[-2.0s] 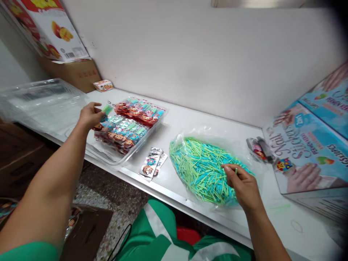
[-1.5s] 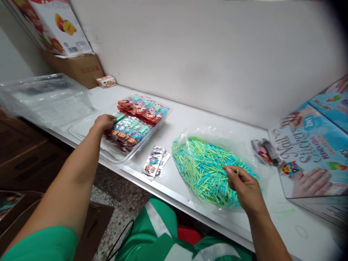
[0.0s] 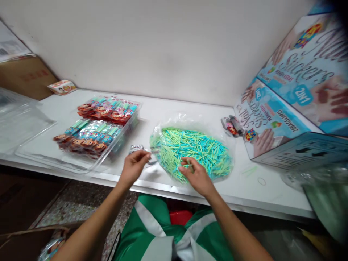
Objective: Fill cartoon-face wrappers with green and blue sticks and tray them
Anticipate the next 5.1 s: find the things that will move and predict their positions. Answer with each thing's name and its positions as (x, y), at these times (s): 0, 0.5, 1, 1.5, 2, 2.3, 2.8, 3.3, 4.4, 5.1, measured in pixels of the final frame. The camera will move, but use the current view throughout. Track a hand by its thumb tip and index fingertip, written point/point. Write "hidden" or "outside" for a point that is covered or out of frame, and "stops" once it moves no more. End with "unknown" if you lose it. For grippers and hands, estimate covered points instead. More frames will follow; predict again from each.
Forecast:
cartoon-face wrapper: (151, 161) (175, 181) (175, 189) (173, 184) (175, 172) (179, 167) (181, 168) (174, 165) (178, 178) (179, 162)
small bunch of blue and green sticks: hidden hidden hidden hidden hidden (201, 150) (198, 148) (196, 149) (191, 155) (187, 159)
left hand: (150, 155)/(150, 156) (181, 165)/(180, 167) (178, 164)/(176, 166) (176, 162)/(174, 164) (178, 152)/(176, 153) (181, 148)/(179, 150) (182, 150)/(182, 151) (184, 152)/(177, 150) (188, 162)/(187, 162) (182, 163)/(185, 161)
right hand: (183, 166)/(182, 162) (181, 172)/(183, 176) (187, 150)/(185, 147) (192, 146)/(194, 147) (198, 142)/(197, 145) (198, 140)/(198, 144) (193, 149)/(192, 155) (196, 155)/(198, 157) (192, 160)/(195, 161) (197, 165)/(194, 165)

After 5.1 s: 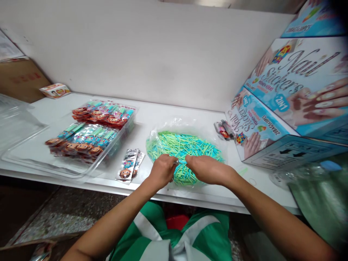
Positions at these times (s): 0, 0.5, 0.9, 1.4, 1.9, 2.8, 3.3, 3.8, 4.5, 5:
cartoon-face wrapper: (175, 164) (170, 178) (171, 167) (173, 166) (172, 167) (173, 167) (176, 169) (180, 171) (168, 188) (167, 185)
small bunch of blue and green sticks: (182, 161) (183, 157) (183, 159) (180, 163) (184, 161) (181, 164) (182, 165) (182, 169) (184, 166) (185, 166)
left hand: (178, 165)/(181, 163) (181, 167)/(180, 167) (180, 167)/(176, 168) (177, 166)/(176, 166) (178, 165)/(177, 166) (178, 166)/(176, 168) (180, 171)/(180, 171) (183, 175)/(185, 175) (184, 175)/(181, 175) (183, 175)/(178, 173)
right hand: (192, 167)/(189, 167) (187, 164)/(188, 164) (185, 165)/(189, 166) (185, 170)/(188, 170) (187, 167)/(191, 169) (185, 171)/(188, 171) (186, 172)/(186, 168) (185, 176)/(179, 164) (188, 161)/(187, 164) (188, 161)/(189, 165)

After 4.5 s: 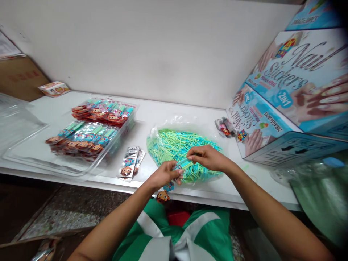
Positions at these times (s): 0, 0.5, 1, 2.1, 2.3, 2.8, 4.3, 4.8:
left hand: (186, 172)/(182, 172) (184, 173)/(179, 171) (186, 172)/(180, 168) (184, 165)/(185, 167) (184, 164)/(184, 167) (184, 165)/(184, 167) (186, 166)/(186, 167) (186, 167)/(188, 168)
right hand: (189, 158)/(188, 161) (190, 158)/(190, 162) (189, 159)/(189, 164) (184, 159)/(184, 163) (186, 156)/(187, 159) (182, 159)/(181, 160) stops

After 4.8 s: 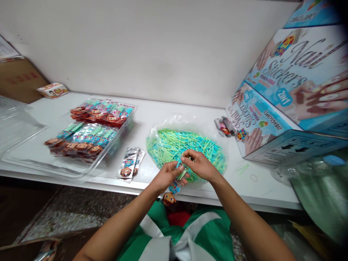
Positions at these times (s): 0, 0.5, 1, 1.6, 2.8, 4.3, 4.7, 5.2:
cartoon-face wrapper: (174, 186) (171, 177) (168, 167) (103, 135) (54, 134) hidden hidden hidden
cartoon-face wrapper: (128, 163) (128, 163) (128, 163) (128, 163) (128, 163) (168, 185) (167, 185) (166, 184)
small bunch of blue and green sticks: (181, 167) (173, 162) (171, 161) (105, 126) (64, 127) hidden hidden hidden
left hand: (185, 167)/(188, 168) (177, 160)/(178, 161) (175, 167)/(176, 157) (107, 133)/(102, 126) (103, 137)/(104, 136) (172, 164)/(175, 163) (175, 169)/(175, 171) (173, 167)/(175, 168)
right hand: (183, 159)/(183, 161) (182, 161)/(182, 147) (181, 160)/(171, 156) (180, 155)/(178, 147) (176, 157)/(173, 153) (175, 173)/(177, 180) (197, 162)/(194, 161) (189, 146)/(191, 146)

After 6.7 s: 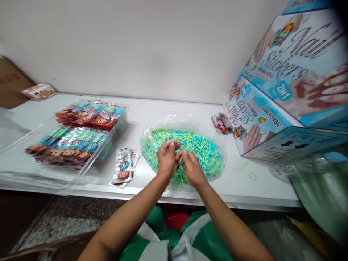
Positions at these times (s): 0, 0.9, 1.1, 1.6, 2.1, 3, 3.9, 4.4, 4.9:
cartoon-face wrapper: (169, 147) (169, 163) (168, 164) (169, 165) (170, 167) (168, 188) (172, 191) stops
small bunch of green sticks: (181, 156) (178, 161) (177, 162) (179, 162) (176, 165) (176, 167) (177, 173) (179, 175) (179, 175)
left hand: (175, 142)/(177, 144) (173, 163)/(172, 165) (172, 164)/(171, 164) (173, 166)/(172, 167) (173, 169)/(175, 168) (180, 172)/(182, 176) stops
right hand: (185, 151)/(179, 158) (181, 168)/(185, 168) (180, 169)/(185, 169) (181, 168)/(186, 169) (185, 172)/(177, 161) (179, 161)/(175, 156) (181, 167)/(181, 165) stops

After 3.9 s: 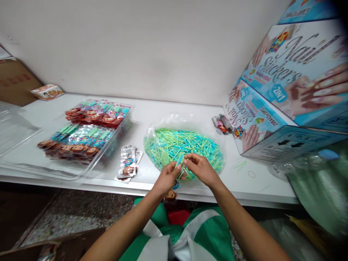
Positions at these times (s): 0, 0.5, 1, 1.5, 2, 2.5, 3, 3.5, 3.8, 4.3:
cartoon-face wrapper: (175, 184) (176, 185) (176, 185) (176, 185) (172, 188) (169, 188) (171, 187) (172, 188) (171, 187) (164, 176)
small bunch of green sticks: (181, 167) (182, 169) (182, 169) (182, 169) (177, 175) (174, 172) (175, 174) (176, 174) (176, 173) (168, 166)
left hand: (184, 165)/(184, 170) (184, 165)/(186, 170) (184, 165)/(187, 170) (184, 166)/(185, 173) (180, 167)/(180, 172) (175, 166)/(175, 170) (178, 167)/(178, 168) (181, 170)/(177, 169) (180, 172)/(176, 170) (171, 165)/(167, 163)
right hand: (184, 161)/(183, 160) (187, 162)/(184, 159) (186, 161)/(184, 162) (185, 160)/(184, 162) (190, 153)/(188, 153) (175, 143)/(175, 144) (185, 145)/(185, 145) (187, 148)/(186, 147) (187, 146)/(187, 146) (178, 161)/(175, 161)

